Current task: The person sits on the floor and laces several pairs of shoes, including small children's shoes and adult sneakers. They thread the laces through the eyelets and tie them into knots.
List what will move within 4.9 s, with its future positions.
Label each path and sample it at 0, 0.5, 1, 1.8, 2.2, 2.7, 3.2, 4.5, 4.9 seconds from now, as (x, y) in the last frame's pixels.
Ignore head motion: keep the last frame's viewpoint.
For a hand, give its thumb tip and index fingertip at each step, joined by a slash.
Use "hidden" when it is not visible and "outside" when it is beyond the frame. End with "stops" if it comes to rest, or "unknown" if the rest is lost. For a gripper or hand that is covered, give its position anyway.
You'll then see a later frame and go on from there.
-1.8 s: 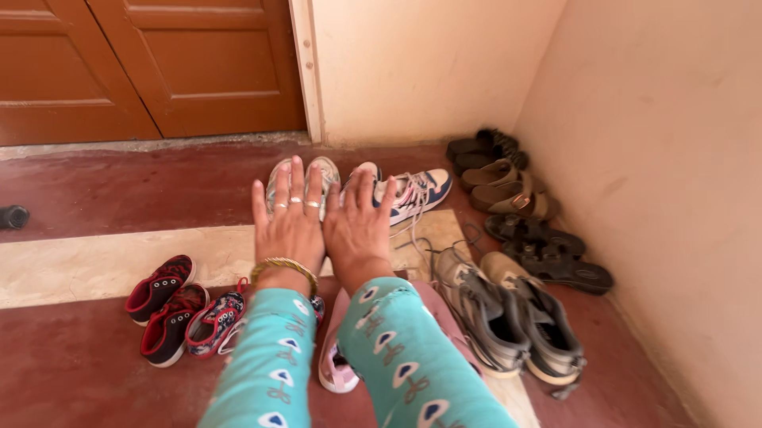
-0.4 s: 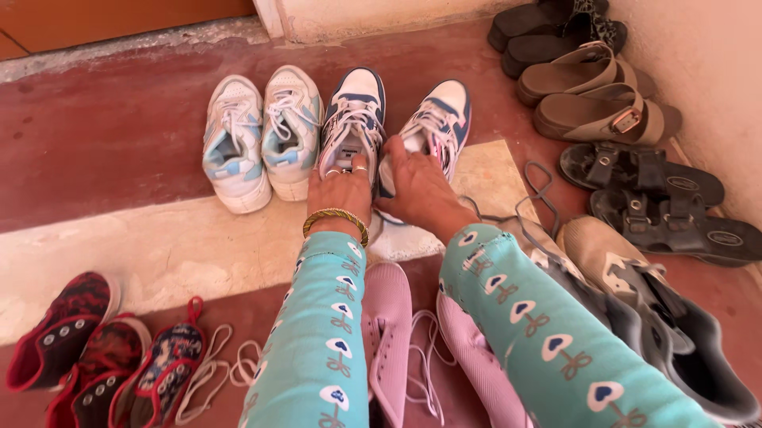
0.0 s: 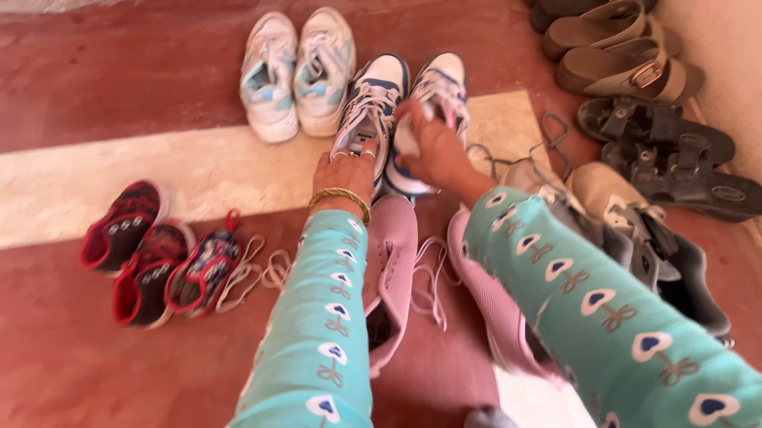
white and navy sneaker (left foot): (373, 117) (318, 182) (308, 210) (335, 258) (335, 258) (323, 251) (266, 317) (261, 367) (261, 367)
white and navy sneaker (right foot): (433, 119) (389, 182) (396, 196) (407, 219) (410, 217) (391, 210) (345, 288) (349, 319) (349, 297)
small patterned child's shoe with red trim: outside outside outside outside outside (202, 302) (161, 385) stops
left hand: (365, 180)/(368, 143) (312, 257)/(315, 212) (306, 275)/(318, 238) (391, 349)/(371, 317) (317, 377)/(319, 355) (253, 299)/(256, 271) (302, 377)/(303, 347) (192, 235)/(168, 239) (337, 297)/(318, 268)
right hand: (399, 163)/(400, 117) (348, 219)/(337, 180) (365, 266)/(354, 243) (391, 281)/(365, 250) (384, 284)/(353, 267) (368, 277)/(338, 269) (350, 360)/(326, 325) (373, 319)/(394, 280) (376, 332)/(379, 282)

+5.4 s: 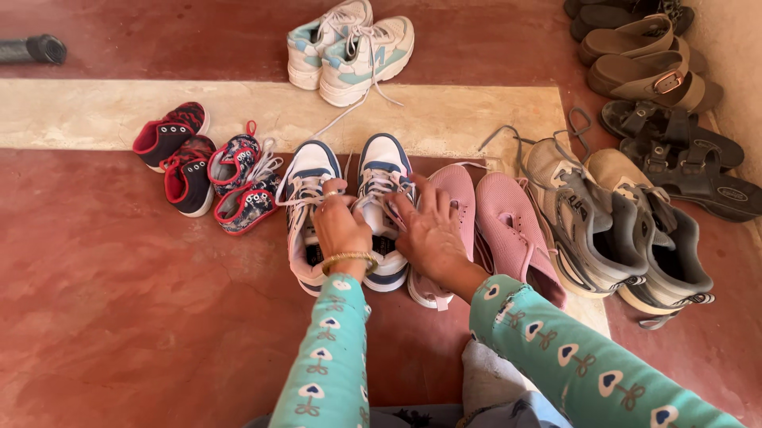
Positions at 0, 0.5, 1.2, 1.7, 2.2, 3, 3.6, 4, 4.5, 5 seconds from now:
left hand: (356, 211)/(343, 185) (365, 227)/(372, 216) (371, 227)/(363, 212) (388, 260)/(388, 232) (398, 262)/(391, 268) (389, 256)/(384, 232) (387, 250)/(381, 257) (398, 247)/(380, 261) (398, 253)/(386, 254) (398, 243)/(389, 235)
right hand: (405, 241)/(391, 191) (404, 246)/(412, 221) (399, 225)/(385, 209) (383, 218)/(385, 206) (380, 226)/(391, 219) (368, 247)/(381, 252) (372, 271)/(370, 286) (388, 269)/(389, 273) (360, 265)/(353, 269) (393, 211)/(376, 202)

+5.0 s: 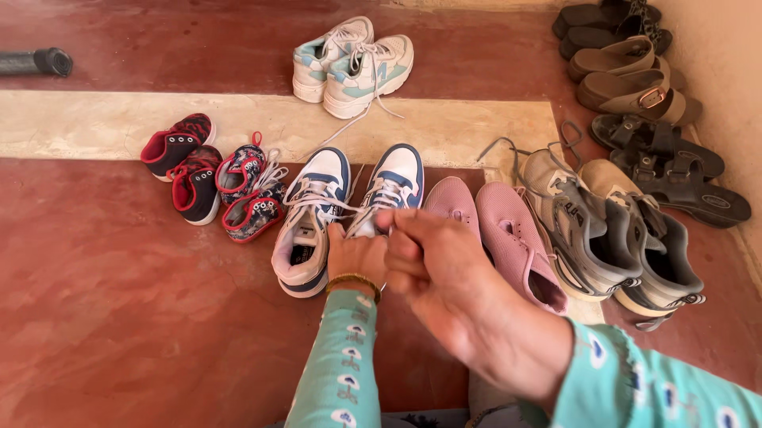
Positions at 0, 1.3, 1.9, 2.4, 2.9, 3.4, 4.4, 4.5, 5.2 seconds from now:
left hand: (399, 245)/(390, 238) (402, 253)/(374, 258) (398, 257)/(371, 219) (395, 253)/(362, 204) (374, 240)/(371, 207) (392, 257)/(366, 223) (377, 241)/(366, 215) (383, 240)/(367, 217) (385, 241)/(367, 212)
right hand: (403, 208)/(386, 199) (488, 88)/(492, 58) (389, 214)/(390, 195) (395, 229)/(404, 203) (384, 272)/(382, 262) (380, 231)/(380, 211) (395, 237)/(394, 225) (399, 249)/(403, 239) (421, 269)/(425, 273)

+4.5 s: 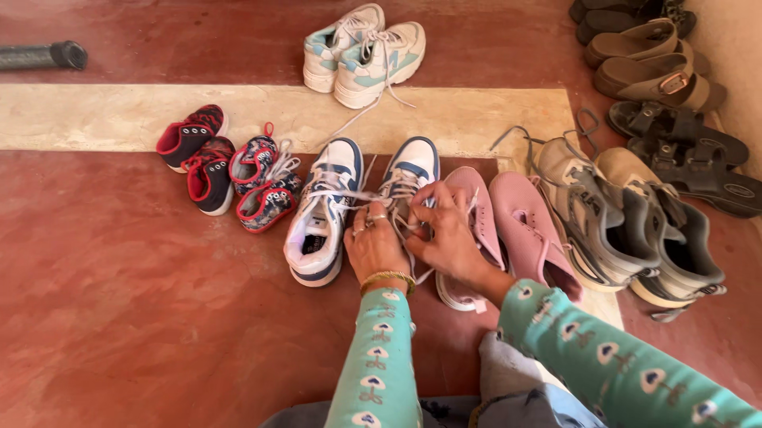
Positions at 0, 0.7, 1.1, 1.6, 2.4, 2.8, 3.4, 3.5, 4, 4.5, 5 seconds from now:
left hand: (396, 232)/(380, 209) (398, 233)/(380, 204) (398, 228)/(374, 196) (403, 246)/(387, 198) (405, 248)/(384, 197) (399, 243)/(384, 202) (397, 242)/(388, 207) (397, 241)/(390, 209) (396, 249)/(396, 217) (395, 258)/(397, 221) (396, 262)/(399, 223)
right hand: (413, 240)/(417, 230) (435, 260)/(438, 264) (475, 300)/(465, 309) (478, 186)/(476, 179) (393, 211)/(396, 193) (410, 212)/(403, 196) (403, 208)/(409, 203) (407, 203)/(408, 206) (432, 196)/(430, 192) (409, 195)/(416, 204) (407, 194)/(424, 195)

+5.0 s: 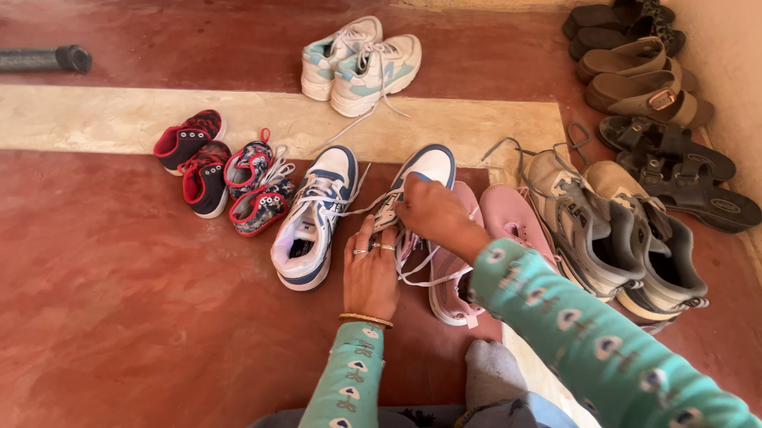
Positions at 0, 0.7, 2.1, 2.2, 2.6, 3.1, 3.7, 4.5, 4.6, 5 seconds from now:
white and navy sneaker (right foot): (405, 204) (400, 198) (410, 209) (409, 206) (408, 200) (401, 195) (405, 186) (400, 192) (408, 192) (412, 179)
left hand: (386, 266)/(390, 227) (380, 262)/(383, 237) (393, 260)/(383, 238) (393, 260)/(384, 233) (393, 257)/(385, 204) (390, 259)/(379, 206) (390, 246)/(390, 232) (399, 249)/(398, 232) (400, 252)/(400, 240) (404, 240)/(405, 235)
right hand: (399, 198)/(415, 199) (385, 207)/(382, 218) (463, 60)/(447, 70) (490, 61)/(484, 68) (443, 175)/(444, 171) (391, 208)/(398, 201) (392, 221)/(404, 217) (392, 234)/(401, 229) (401, 237)/(413, 235) (406, 194)/(404, 204)

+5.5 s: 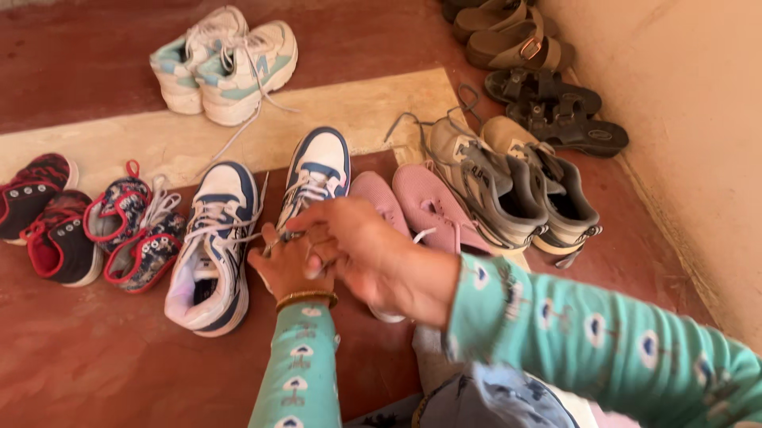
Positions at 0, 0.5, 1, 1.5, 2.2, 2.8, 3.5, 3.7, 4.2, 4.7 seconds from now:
white and navy sneaker (right foot): (312, 190) (300, 198) (305, 202) (311, 199) (288, 198) (305, 228) (305, 191) (295, 189) (326, 274) (315, 218)
left hand: (318, 247)/(317, 236) (305, 250)/(305, 243) (307, 245)/(308, 242) (308, 247)/(309, 242) (314, 249)/(304, 233) (294, 208)/(296, 200) (269, 150)/(276, 164) (291, 142)/(285, 156) (325, 172)/(316, 187) (289, 234)/(266, 205)
right hand: (311, 224)/(302, 231) (314, 231)/(293, 234) (327, 156)/(280, 152) (323, 117)/(314, 109) (313, 236)/(292, 208) (334, 247)/(325, 208) (356, 231)/(345, 194) (355, 229)/(345, 192) (308, 218)/(310, 166) (278, 140)/(303, 139)

